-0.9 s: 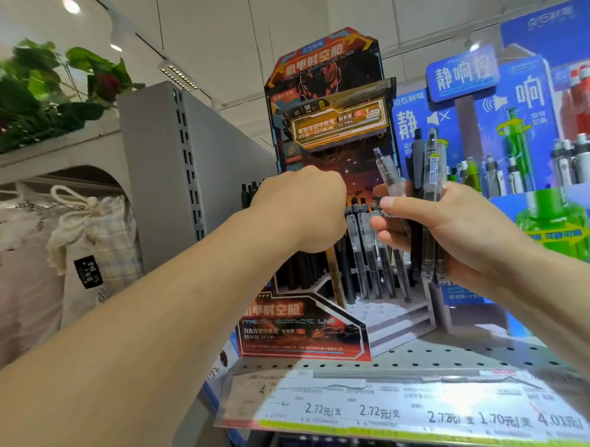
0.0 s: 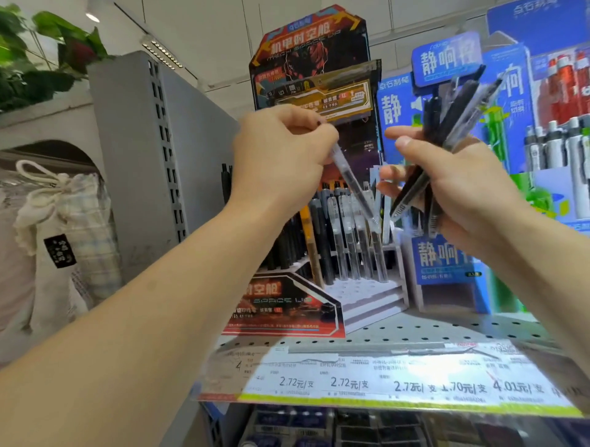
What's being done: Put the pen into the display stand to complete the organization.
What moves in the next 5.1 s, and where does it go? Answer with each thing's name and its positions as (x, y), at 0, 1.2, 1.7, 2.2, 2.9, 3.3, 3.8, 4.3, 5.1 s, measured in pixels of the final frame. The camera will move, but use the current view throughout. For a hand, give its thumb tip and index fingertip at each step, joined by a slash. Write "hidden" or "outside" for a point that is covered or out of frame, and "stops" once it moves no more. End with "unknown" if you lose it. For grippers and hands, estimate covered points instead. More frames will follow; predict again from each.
bunch of pens: (441, 147) (417, 184) (414, 189) (407, 172) (424, 178) (415, 177) (413, 180) (394, 194) (401, 203)
clear gel pen: (353, 182) (367, 234) hidden hidden hidden hidden hidden hidden hidden
clear gel pen: hidden hidden hidden (378, 184) (355, 231) (348, 233) (350, 237) hidden hidden
black gel pen: hidden hidden hidden hidden hidden hidden hidden (381, 188) (318, 174)
left hand: (325, 130)/(334, 124) (352, 166)/(352, 156) (353, 191)/(354, 190) (347, 133)/(352, 138) (367, 181)/(360, 173) (344, 171)/(350, 172) (356, 187)/(353, 180) (351, 199)/(350, 178) (287, 134)/(288, 113)
right hand: (394, 141)/(383, 133) (406, 119)/(380, 153) (397, 141)/(379, 157) (371, 157)/(380, 166) (389, 146)/(394, 153) (383, 157)/(384, 159) (390, 164)/(374, 155) (367, 177)/(362, 174) (363, 172)/(350, 156)

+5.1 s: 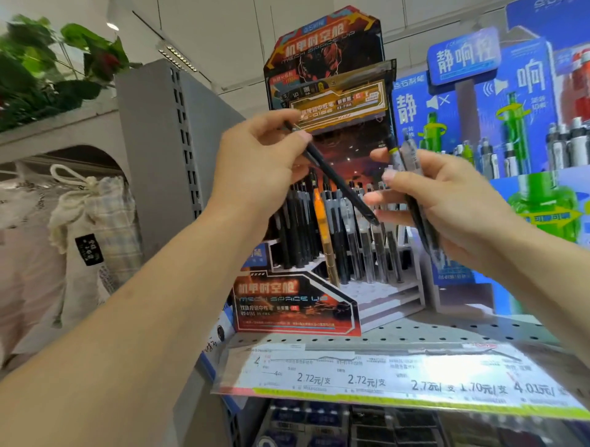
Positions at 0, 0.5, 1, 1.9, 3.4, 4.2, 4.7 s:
black gel pen: (334, 175) (337, 233) (339, 238) hidden hidden hidden hidden
black gel pen: (410, 198) (412, 196) (404, 200) (370, 195) (239, 201) (233, 197) (233, 197)
clear gel pen: (423, 205) (429, 209) (425, 214) (406, 212) (370, 209) (346, 230) (342, 231)
left hand: (304, 136)/(305, 116) (340, 174)/(344, 162) (344, 184)/(346, 178) (331, 146)/(349, 145) (246, 194)/(239, 158) (300, 254)/(290, 214) (295, 256)/(288, 217)
right hand: (379, 172)/(366, 157) (389, 173)/(369, 157) (383, 177)/(366, 167) (359, 200)/(344, 176) (364, 185)/(364, 137) (341, 192)/(334, 160) (340, 196)/(333, 172)

